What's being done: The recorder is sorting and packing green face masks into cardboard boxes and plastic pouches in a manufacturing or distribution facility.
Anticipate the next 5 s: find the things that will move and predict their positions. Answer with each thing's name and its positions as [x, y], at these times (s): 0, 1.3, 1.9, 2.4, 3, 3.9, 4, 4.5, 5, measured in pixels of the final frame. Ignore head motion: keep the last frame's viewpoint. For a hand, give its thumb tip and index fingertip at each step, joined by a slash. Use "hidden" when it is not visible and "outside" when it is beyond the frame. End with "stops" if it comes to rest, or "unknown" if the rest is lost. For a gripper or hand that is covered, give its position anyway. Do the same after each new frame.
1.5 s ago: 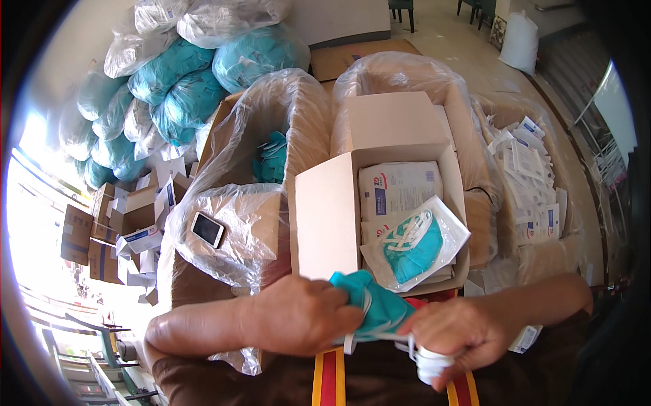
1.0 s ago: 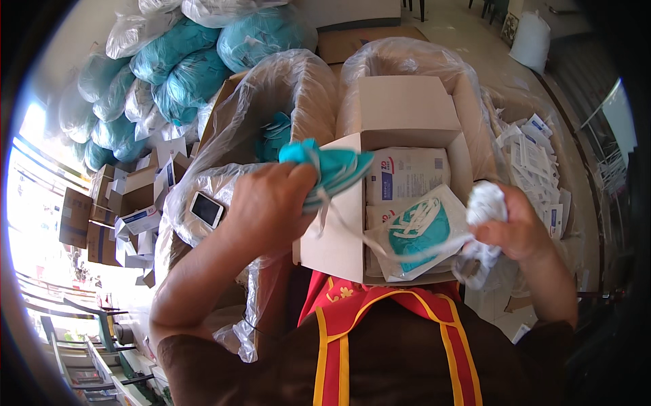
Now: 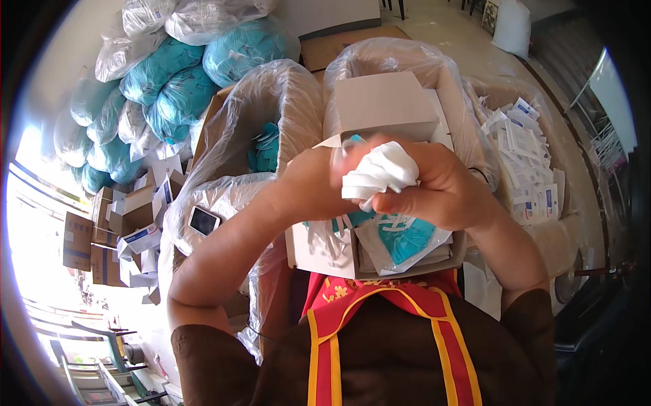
stack of teal face masks: [354, 208] [378, 176] [324, 152] [388, 161] [359, 141] [304, 173] [309, 154] [354, 183] [289, 247]
bundle of white elastic straps: [380, 173] [378, 242] [406, 166] [425, 129] [393, 227] [453, 180] [423, 161] [398, 221] [506, 279]
left hand: [370, 204]/[367, 169] [356, 219]/[348, 195] [317, 166]/[306, 141] [335, 178]/[327, 145] [313, 158]/[320, 139] [273, 199]/[272, 186] [281, 184]/[280, 169] [335, 209]/[333, 188] [266, 275]/[263, 258]
right hand: [372, 212]/[352, 181] [367, 285]/[357, 247] [394, 188]/[390, 154] [420, 154]/[395, 132] [397, 242]/[385, 239] [441, 189]/[431, 189] [415, 171]/[402, 163] [393, 249]/[384, 208] [492, 336]/[470, 299]

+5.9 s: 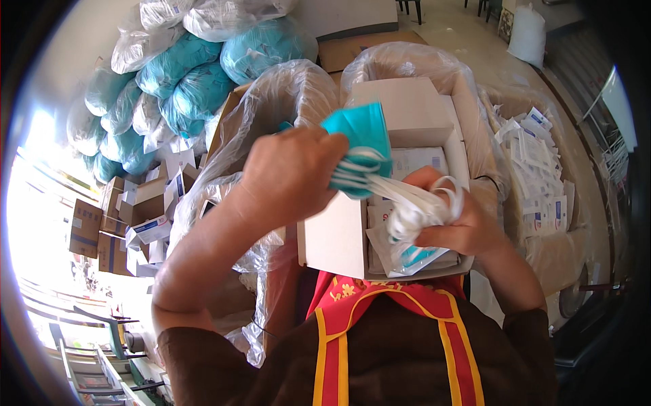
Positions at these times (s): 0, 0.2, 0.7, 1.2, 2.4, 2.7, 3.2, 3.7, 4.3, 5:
stack of teal face masks: [358, 144] [407, 183] [271, 222] [272, 145] hidden hidden hidden hidden hidden hidden
bundle of white elastic straps: [419, 208] [410, 252] [508, 233] [450, 216] [220, 290] hidden hidden hidden hidden hidden
printed mask pouch: [412, 254] [412, 254] [412, 254] [412, 254] [417, 227] [411, 217] [412, 207] [410, 214] [426, 206] [455, 238]
teal face mask: [415, 234] [415, 234] [415, 234] [415, 234] [413, 230] [408, 218] hidden hidden [403, 194] [278, 162]
left hand: [332, 176]/[330, 155] [377, 225]/[384, 199] [258, 244]/[257, 222] [261, 127]/[243, 127] [206, 283]/[188, 264] [275, 225]/[270, 207] [389, 181]/[383, 177] [389, 162]/[386, 174] [386, 200]/[390, 184] [225, 170]/[231, 157]
right hand: [412, 249]/[398, 200] [400, 283]/[391, 248] [503, 233]/[496, 218] [458, 207]/[447, 186] [435, 269]/[415, 248] [425, 242]/[412, 234] [412, 191]/[413, 179] [409, 196]/[413, 195] [423, 192]/[433, 185] [426, 197]/[429, 187]

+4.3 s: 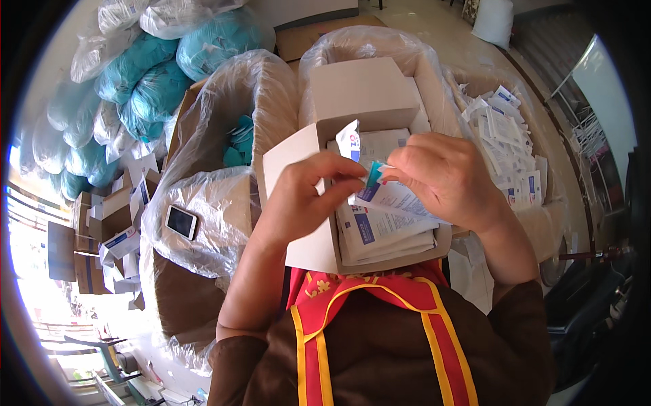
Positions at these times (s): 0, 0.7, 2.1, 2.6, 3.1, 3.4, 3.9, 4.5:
printed mask pouch: [399, 193] [433, 223] hidden hidden hidden hidden hidden hidden
teal face mask: [372, 181] [235, 158] [293, 185] [297, 277] [237, 251] [207, 273] [288, 258] [327, 260]
printed mask pouch: [389, 231] [389, 231] [386, 220] [391, 225] [421, 201] [415, 230] [412, 236] hidden
teal face mask: hidden hidden [383, 221] [314, 179] [258, 146] [205, 237] hidden hidden
left hand: [354, 188]/[357, 171] [179, 173]/[185, 158] [293, 136]/[286, 141] [342, 234]/[354, 207] [213, 178]/[208, 161] [139, 202]/[163, 214] [324, 200]/[313, 186] [361, 194]/[363, 193]
right hand: [394, 178]/[405, 169] [397, 181]/[398, 171] [400, 273]/[404, 271] [401, 198]/[407, 198] [431, 156]/[443, 152] [382, 205]/[382, 189] [381, 211]/[385, 199] [388, 209]/[395, 207]

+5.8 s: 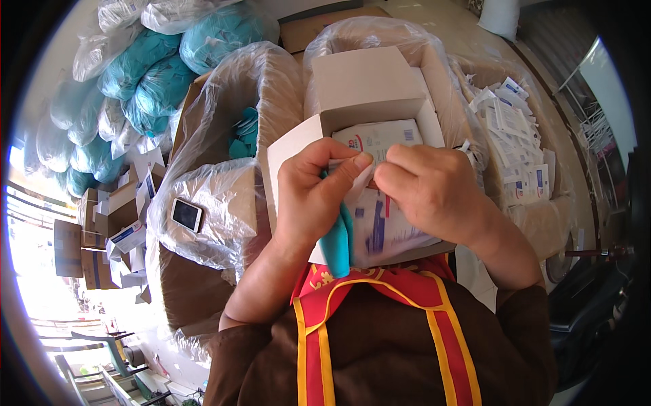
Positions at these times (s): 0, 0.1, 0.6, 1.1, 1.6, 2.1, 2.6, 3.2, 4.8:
teal face mask: [337, 242] [344, 232] [297, 222] [320, 262] [240, 245] [303, 236] [308, 223] [251, 241] [322, 261]
printed mask pouch: [392, 221] [391, 214] [409, 222] [389, 243] [433, 221] [408, 225] [414, 234] [428, 228] hidden
teal face mask: hidden hidden [403, 189] [315, 171] [247, 160] [329, 173] [325, 188] hidden hidden
left hand: [363, 162]/[360, 162] [355, 147]/[351, 152] [327, 171]/[329, 153] [358, 222]/[371, 203] [215, 182]/[204, 157] [302, 179]/[301, 161] [270, 146]/[293, 160] [204, 169]/[215, 201] [358, 219]/[368, 199]
right hand: [384, 186]/[397, 189] [386, 202]/[393, 203] [419, 217]/[422, 205] [400, 224]/[409, 217] [405, 191]/[411, 182] [357, 197]/[345, 163] [369, 210]/[369, 200] [391, 214]/[382, 188] [405, 212]/[420, 204]

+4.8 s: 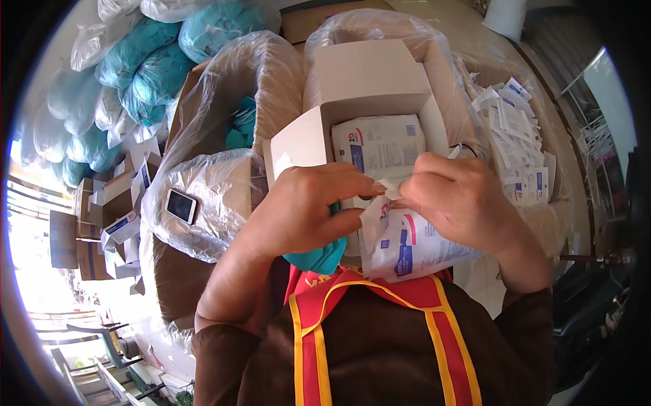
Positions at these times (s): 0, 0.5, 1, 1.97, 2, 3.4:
teal face mask: [317, 254] [273, 232] [295, 221] [297, 211] [283, 207] [333, 237]
printed mask pouch: [415, 239] [443, 218] [418, 224] [413, 235] [418, 234] [431, 232]
teal face mask: hidden [326, 161] [324, 171] [309, 186] [295, 190] hidden
left hand: [355, 211]/[366, 191] [283, 163]/[278, 141] [289, 158]/[271, 120] [250, 134]/[272, 152] [238, 134]/[259, 153] [356, 180]/[362, 173]
right hand: [405, 206]/[421, 198] [419, 168]/[421, 155] [385, 182]/[381, 172] [380, 196]/[386, 183] [384, 194]/[389, 181] [389, 188]/[384, 171]

